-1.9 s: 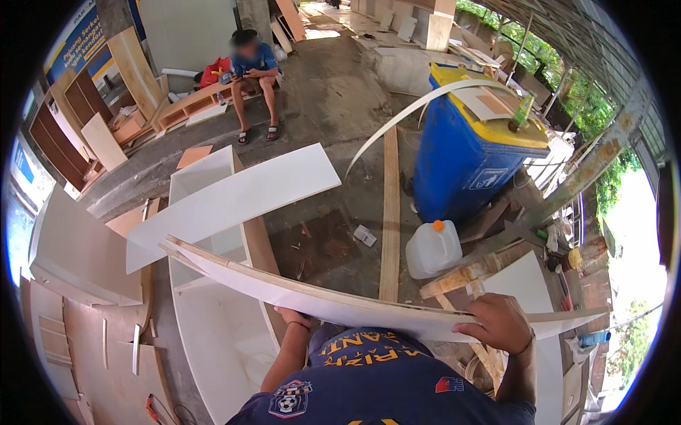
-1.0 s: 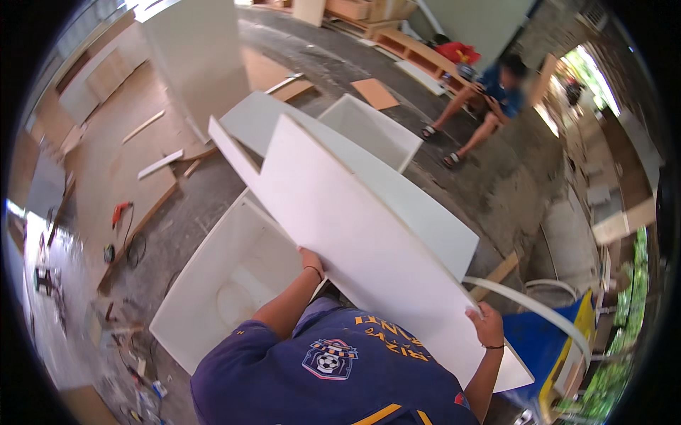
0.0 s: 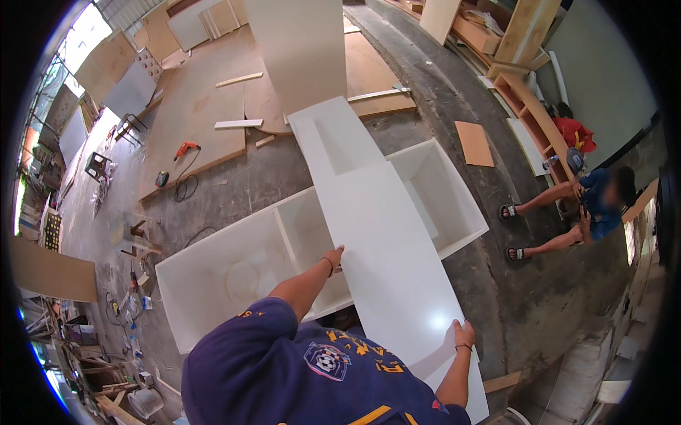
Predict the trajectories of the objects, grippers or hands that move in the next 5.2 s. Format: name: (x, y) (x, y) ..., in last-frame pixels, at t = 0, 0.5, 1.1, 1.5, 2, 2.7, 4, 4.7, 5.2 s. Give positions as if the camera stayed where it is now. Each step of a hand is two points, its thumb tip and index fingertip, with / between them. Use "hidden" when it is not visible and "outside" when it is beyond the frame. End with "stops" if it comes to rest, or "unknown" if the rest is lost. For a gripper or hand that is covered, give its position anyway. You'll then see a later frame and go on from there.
white notched panel: (388, 255) (386, 235) (386, 232) (379, 229) (365, 233) (308, 371) stops
left hand: (344, 244)/(344, 251) (345, 230)/(337, 237) (352, 233)/(338, 239) (377, 280)/(370, 283) (306, 361)/(298, 364) (309, 410)/(314, 414) outside outside outside
right hand: (454, 320)/(465, 321) (453, 294)/(454, 295) (451, 285)/(451, 288) (438, 299)/(444, 292) (396, 313)/(400, 308) (304, 338)/(311, 332) (248, 339)/(246, 337) (169, 368)/(172, 367) outside

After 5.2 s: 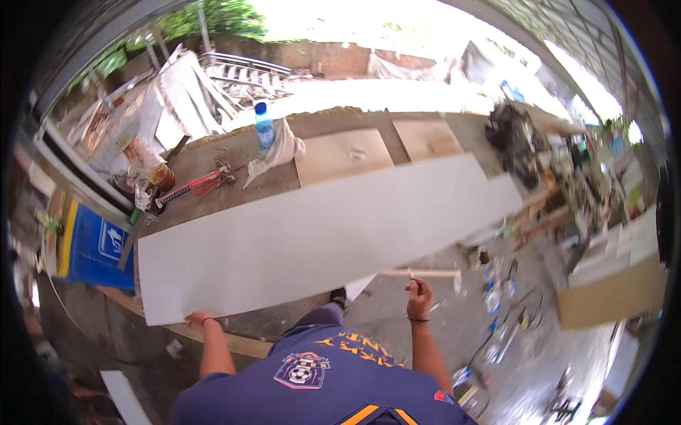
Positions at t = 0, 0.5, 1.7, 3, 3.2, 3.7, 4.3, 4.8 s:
white notched panel: (325, 234) (285, 246) (337, 230) (460, 195) (456, 198) (456, 196) (459, 196) (453, 200)
small wooden edge trimmer block: (412, 280) (379, 146) hidden (517, 214) stops
left hand: (185, 314)/(193, 314) (199, 310)/(203, 306) (342, 275)/(345, 271) (331, 283)/(336, 279) (327, 285)/(333, 280) (325, 284)/(332, 283) (328, 285)/(336, 281) (322, 289)/(332, 284)
right hand: (413, 282)/(410, 280) (382, 150)/(380, 141) (507, 185)/(504, 183) (520, 213)/(519, 212) stops

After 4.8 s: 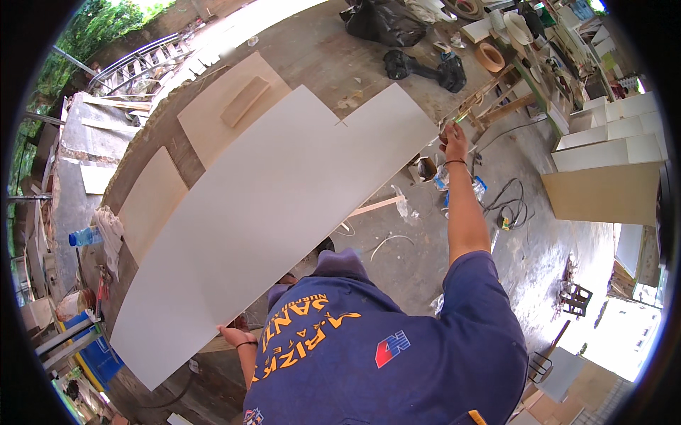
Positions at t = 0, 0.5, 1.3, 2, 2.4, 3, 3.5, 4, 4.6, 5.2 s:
white notched panel: (268, 210) (266, 208) (236, 229) (263, 205) (265, 203) (261, 208) (259, 207) (258, 211) (250, 226) (227, 227)
small wooden edge trimmer block: (444, 130) (450, 125) (454, 131) (443, 131) (446, 132) (443, 133) (427, 149) (397, 181) (309, 259) (314, 246)
left hand: (216, 325)/(227, 313) (222, 321)/(231, 310) (222, 312)/(230, 300) (214, 323)/(225, 312) (215, 323)/(226, 317) (217, 325)/(227, 321) (218, 324)/(226, 319) (227, 319)/(240, 314) (232, 317)/(238, 320) (184, 354)/(187, 352)
right hand: (446, 123)/(450, 120) (450, 123)/(453, 117) (452, 121)/(452, 113) (441, 128)/(448, 126) (442, 127)/(450, 128) (438, 131)/(447, 131) (420, 148)/(431, 148) (387, 181)/(400, 177) (301, 262)/(316, 254) (303, 248)/(321, 240)

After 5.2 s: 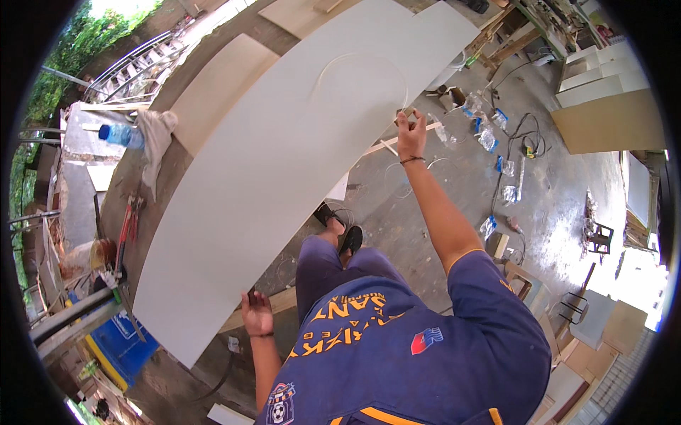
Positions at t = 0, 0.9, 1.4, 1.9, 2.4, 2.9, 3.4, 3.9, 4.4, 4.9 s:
white notched panel: (282, 149) (277, 162) (263, 178) (272, 189) stops
small wooden edge trimmer block: (406, 113) (363, 164) (308, 229) (323, 216) (282, 268) (320, 211) (326, 216) (282, 267) (324, 219) (305, 244)
left hand: (241, 295)/(245, 290) (248, 288)/(254, 280) (253, 292)/(263, 292) (168, 303)/(157, 296) (171, 299)/(159, 287) (172, 295)/(161, 283) stops
right hand: (399, 113)/(410, 110) (351, 169)/(368, 161) (297, 236)/(313, 225) (314, 221)/(332, 210) (273, 272)/(286, 260) (305, 214)/(319, 205) (318, 218)/(333, 209) (274, 271)/(286, 263) (314, 222)/(331, 212) (298, 247)/(313, 237)

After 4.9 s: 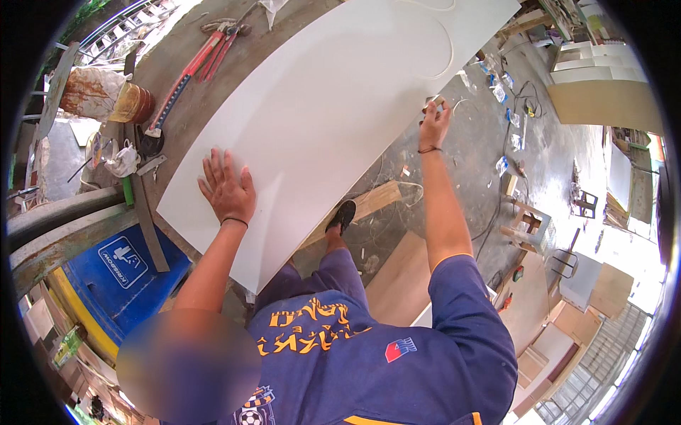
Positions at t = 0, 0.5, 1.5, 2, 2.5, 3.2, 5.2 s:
small wooden edge trimmer block: (433, 103) (397, 138) (307, 239) (305, 241) (308, 243) (269, 288) hidden
right hand: (430, 104)/(437, 100) (391, 142)/(401, 135) (300, 246)/(316, 232) (297, 247)/(312, 233) (298, 249)/(316, 236) (266, 290)/(279, 277) (148, 170)/(150, 163)

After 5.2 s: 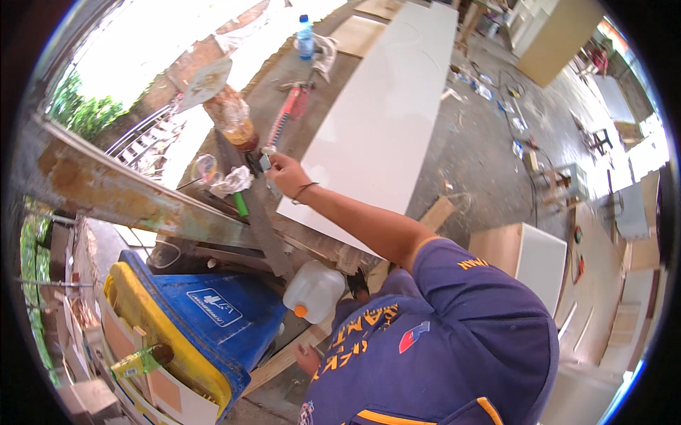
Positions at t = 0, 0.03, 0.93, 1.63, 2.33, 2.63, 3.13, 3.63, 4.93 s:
flat metal blade: (266, 164) (281, 175) (427, 222) (370, 277) (375, 257) (379, 247) (369, 263) (364, 271) (388, 242)
left hand: (307, 340)/(301, 340) (302, 333)/(295, 332) (369, 254)/(371, 233) unknown
right hand: (268, 173)/(267, 169) (278, 170)/(277, 167) (419, 231)/(420, 221) (382, 279)/(371, 270) (384, 264)/(372, 258) (385, 252)/(377, 247) (377, 268)/(369, 265) (374, 280)/(366, 275) (387, 251)/(384, 242)

